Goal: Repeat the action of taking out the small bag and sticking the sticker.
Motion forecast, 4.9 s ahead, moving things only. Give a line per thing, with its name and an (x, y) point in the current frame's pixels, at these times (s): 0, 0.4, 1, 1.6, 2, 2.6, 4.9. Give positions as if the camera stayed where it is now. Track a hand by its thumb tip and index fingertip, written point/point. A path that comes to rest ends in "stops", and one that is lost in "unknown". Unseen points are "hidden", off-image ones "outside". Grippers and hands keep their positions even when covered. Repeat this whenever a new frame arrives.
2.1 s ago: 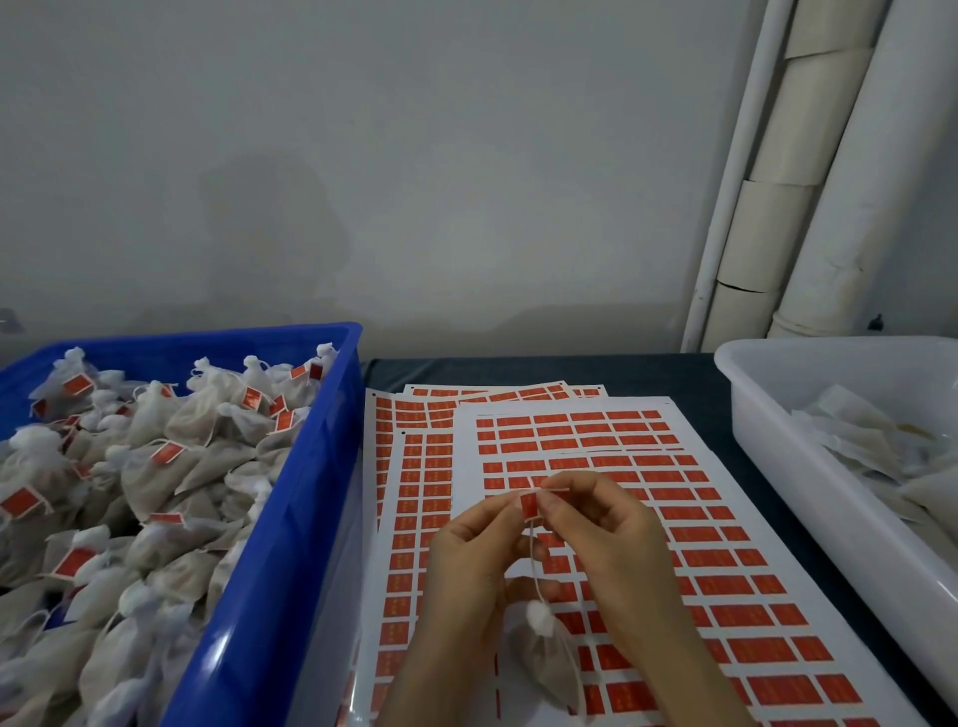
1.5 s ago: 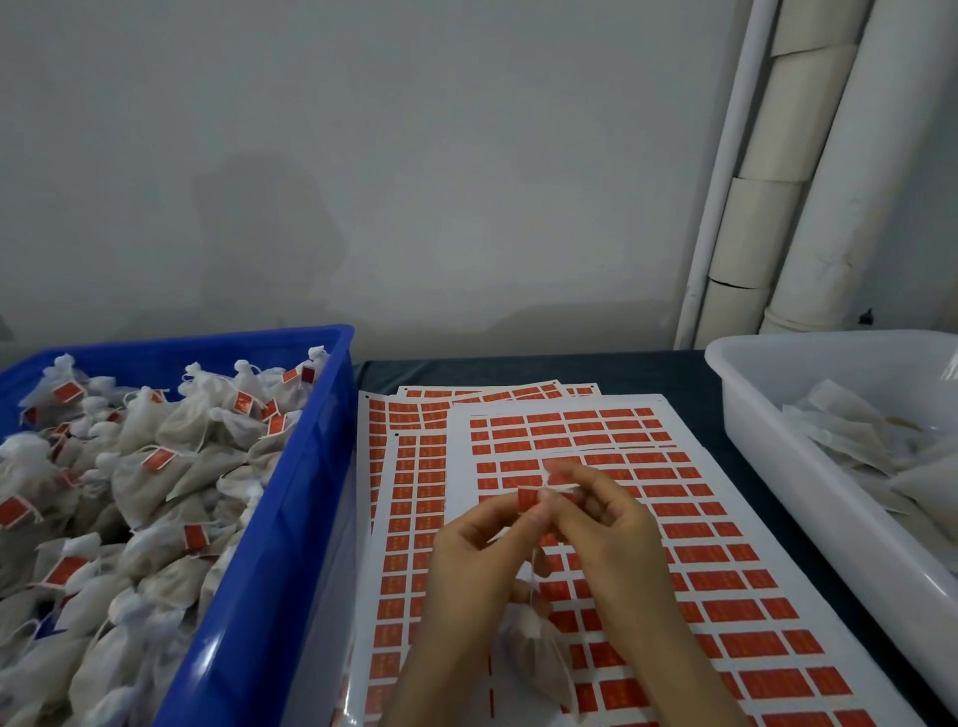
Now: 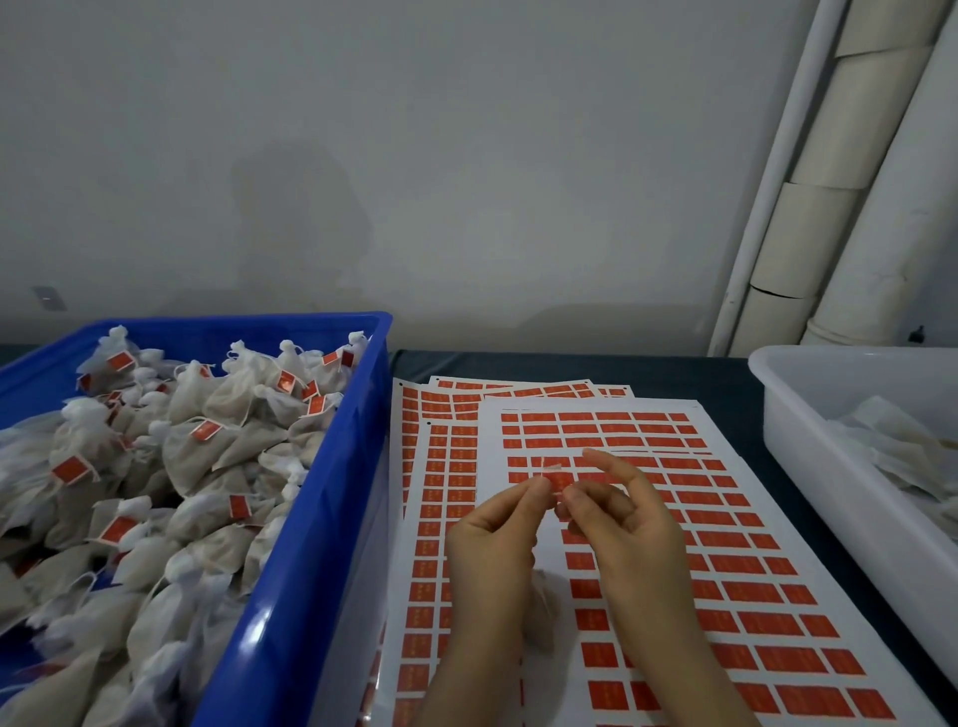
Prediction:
small white drawstring bag: (539, 615) (544, 617) (546, 617) (545, 614) (554, 604) (552, 595) (227, 546)
red sticker label: (558, 481) (561, 480) (562, 481) (554, 481) (564, 481) (532, 512) (260, 525)
left hand: (541, 478)/(544, 478) (540, 477)/(548, 479) (542, 476)/(552, 483) (527, 471)/(544, 476) (539, 475)/(545, 471) (505, 489)/(525, 496) (497, 495)/(523, 508)
right hand: (568, 489)/(579, 452) (571, 487)/(596, 477) (571, 486)/(600, 480) (563, 492)/(559, 483) (574, 483)/(569, 489) (563, 491)/(551, 496) (841, 468)/(818, 450)

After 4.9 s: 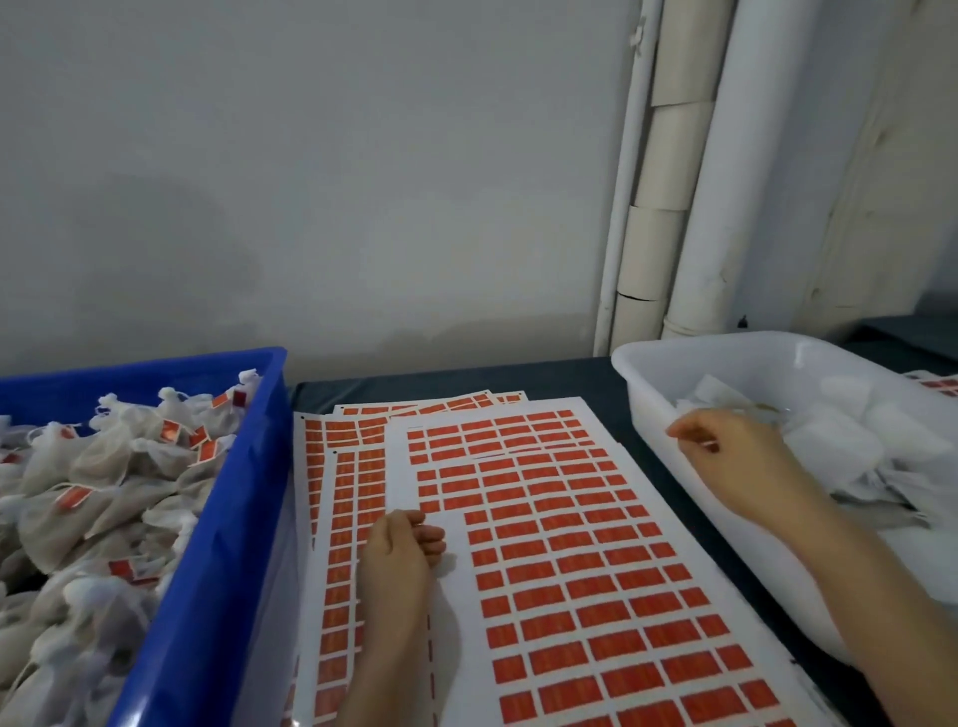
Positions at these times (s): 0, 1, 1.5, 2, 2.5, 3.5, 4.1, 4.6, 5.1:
small white drawstring bag: hidden hidden (720, 439) (755, 430) (594, 513) (483, 539) (480, 543) (480, 547) (473, 552)
left hand: (403, 509)/(429, 517) (404, 509)/(428, 519) (404, 510)/(428, 518) (404, 509)/(428, 517) (504, 508)/(505, 480) (489, 505)/(473, 504) (484, 499)/(480, 504) (498, 502)/(493, 487) (487, 503)/(479, 513)
right hand: (669, 436)/(654, 424) (708, 449)/(705, 468) (702, 432)/(689, 434) (748, 395)/(732, 407) (547, 456)/(540, 457) (512, 500)/(508, 491) (513, 501)/(505, 485) (498, 510)/(498, 503) (505, 502)/(508, 507)

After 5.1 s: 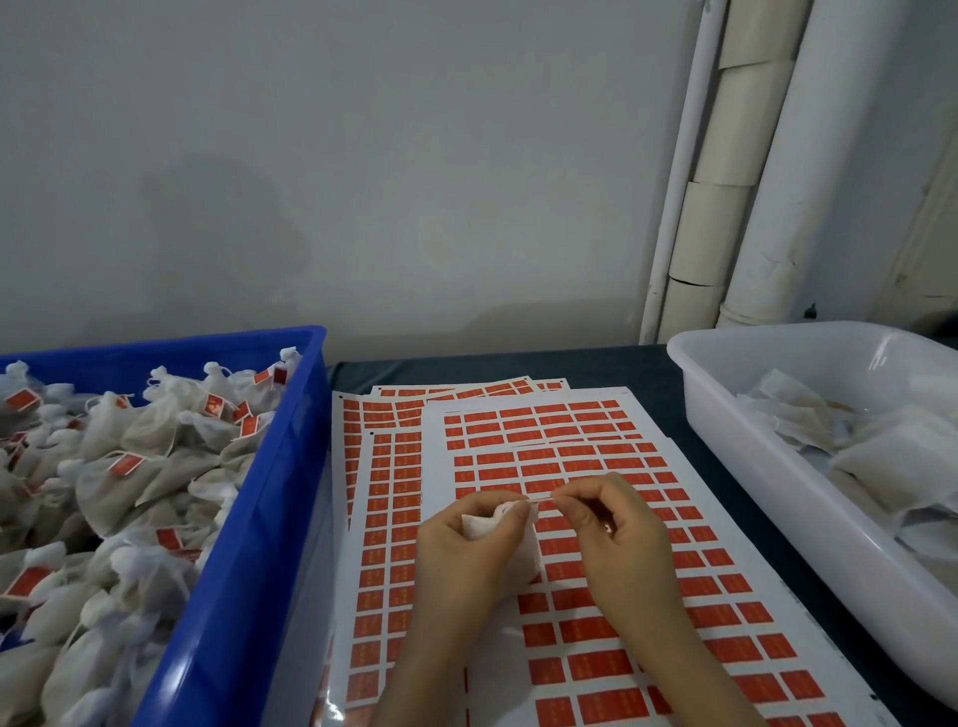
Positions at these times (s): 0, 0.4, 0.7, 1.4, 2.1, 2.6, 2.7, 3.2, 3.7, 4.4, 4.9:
small white drawstring bag: (513, 547) (511, 537) (510, 534) (505, 536) (515, 535) (510, 540) (508, 540) (499, 512) (506, 527) stops
left hand: (529, 496)/(521, 507) (533, 508)/(524, 515) (551, 508)/(544, 486) (534, 521)/(498, 480) (492, 485)/(538, 530) (500, 483)/(519, 539) (503, 483)/(526, 525) (518, 505)/(506, 507) (515, 516)/(512, 494) (481, 506)/(495, 526) (503, 493)/(510, 485)
right hand: (549, 496)/(552, 503) (590, 479)/(591, 486) (584, 483)/(570, 484) (581, 485)/(567, 497) (524, 527)/(526, 525) (506, 540)/(509, 540) (505, 543)/(505, 542) (512, 543)/(507, 532) (506, 550)/(504, 549) (505, 566)/(503, 550) (499, 563)/(498, 549)

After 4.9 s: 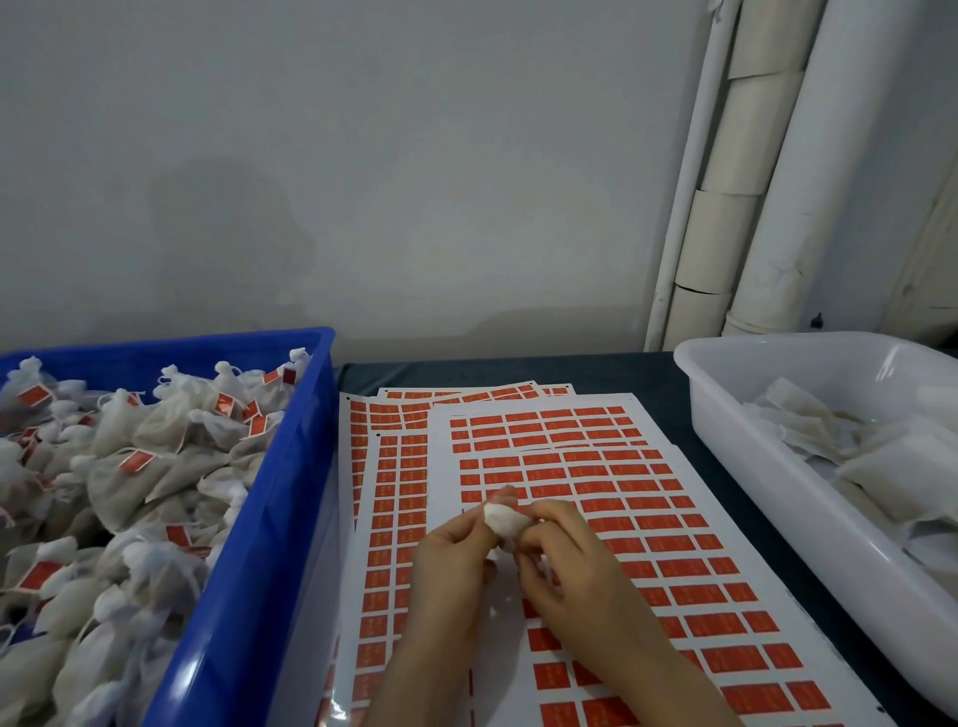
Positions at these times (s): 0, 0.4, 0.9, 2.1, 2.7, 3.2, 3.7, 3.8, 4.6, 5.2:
small white drawstring bag: (506, 529) (517, 535) (540, 565) (539, 585) (524, 581) (538, 593) (562, 603) (562, 603) (540, 630) (559, 663)
left hand: (510, 496)/(517, 489) (506, 497)/(530, 508) (534, 522)/(556, 556) (526, 519)/(544, 527) (521, 497)/(529, 508) (542, 518)/(555, 531) (593, 565)/(563, 513) (585, 562)/(560, 512) (552, 514)/(572, 549) (571, 537)/(577, 566)
right hand: (505, 567)/(504, 552) (533, 541)/(523, 529) (544, 538)/(534, 527) (539, 539)/(527, 516) (537, 527)/(536, 537) (549, 505)/(541, 513) (593, 487)/(564, 515) (597, 487)/(585, 521) (602, 481)/(586, 500) (567, 494)/(552, 480)

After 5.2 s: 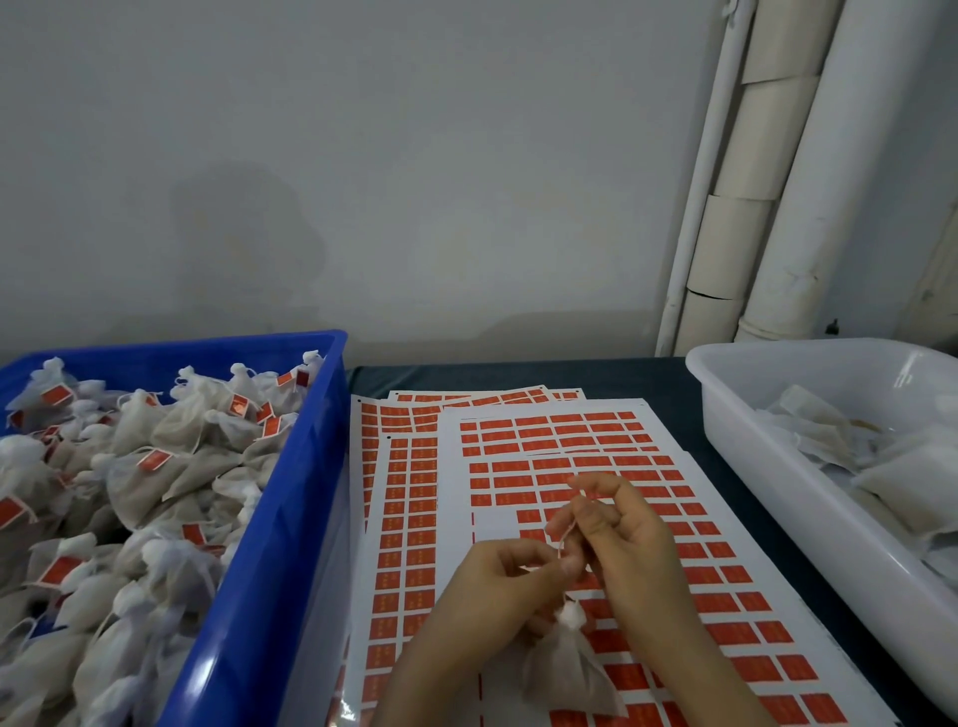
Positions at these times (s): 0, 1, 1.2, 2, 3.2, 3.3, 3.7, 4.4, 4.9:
small white drawstring bag: (569, 669) (511, 607) (510, 616) (504, 587) (493, 585) (493, 585) (495, 585) (496, 584) (502, 579)
red sticker label: hidden hidden hidden (493, 493) (504, 479) (504, 481) (504, 486) (506, 486) (538, 482)
sheet of red stickers: (641, 586) (641, 586) (638, 592) (637, 588) (630, 567) (631, 566) (633, 559) (632, 571) (631, 571)
left hand: (581, 543)/(588, 571) (478, 516)/(470, 521) (482, 517)/(474, 523) (479, 494)/(478, 494) (480, 487)/(485, 485) (480, 488)/(485, 486) (479, 488)/(485, 493) (478, 485)/(485, 489) (473, 481)/(477, 487)
right hand: (578, 499)/(563, 485) (521, 552)/(556, 494) (526, 570)/(558, 502) (550, 548)/(549, 514) (491, 500)/(499, 472) (490, 501)/(498, 472) (496, 501)/(498, 477) (501, 495)/(506, 493) (556, 481)/(556, 481)

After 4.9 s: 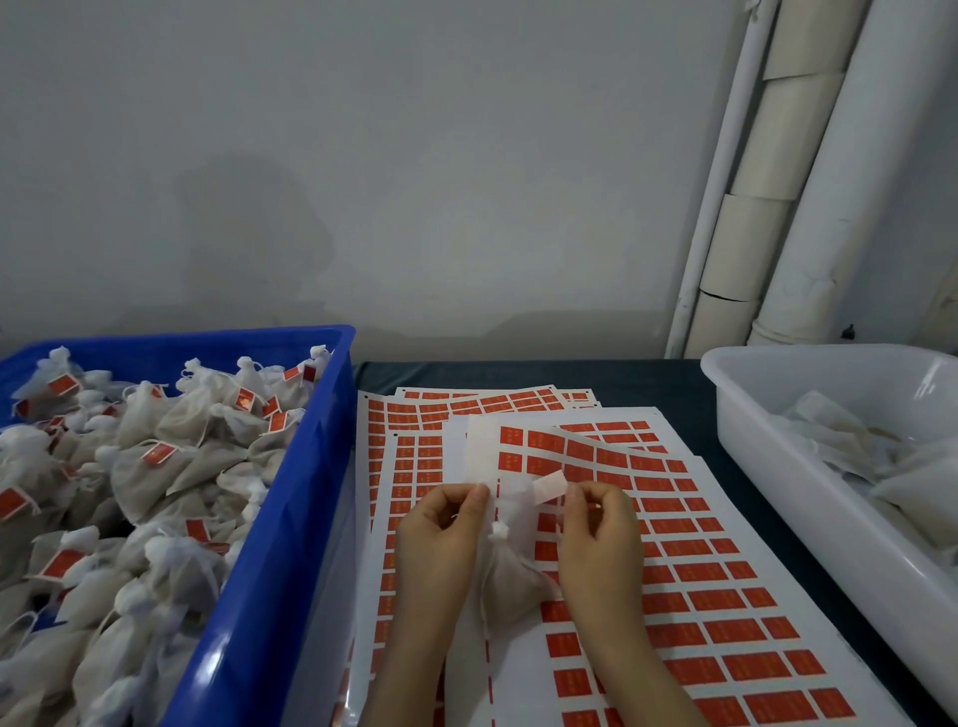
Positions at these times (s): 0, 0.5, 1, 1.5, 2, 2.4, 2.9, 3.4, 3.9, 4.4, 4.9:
small white drawstring bag: (510, 585) (510, 587) (518, 608) (523, 642) (543, 667) (547, 663) (544, 661) (541, 656) (543, 656) (540, 657) (535, 633)
red sticker label: (549, 486) (583, 478) (576, 465) (553, 454) (563, 456) (552, 458) (594, 473) (538, 500) (538, 505) (532, 505) (539, 489)
left hand: (482, 482)/(486, 489) (485, 488)/(474, 482) (507, 482)/(515, 487) (545, 513)/(565, 527) (573, 536)/(577, 536) (557, 509)/(573, 521) (533, 499)/(552, 509) (522, 494)/(541, 496) (525, 496)/(547, 498) (525, 495)/(548, 497) (538, 493)/(553, 496)
right hand: (567, 485)/(567, 485) (602, 475)/(590, 483) (565, 487)/(556, 488) (533, 485)/(529, 473) (554, 479)/(542, 484) (544, 479)/(536, 480) (604, 462)/(593, 450) (539, 488)/(551, 447) (535, 492)/(542, 465) (537, 491)/(539, 490) (551, 486)/(550, 490)

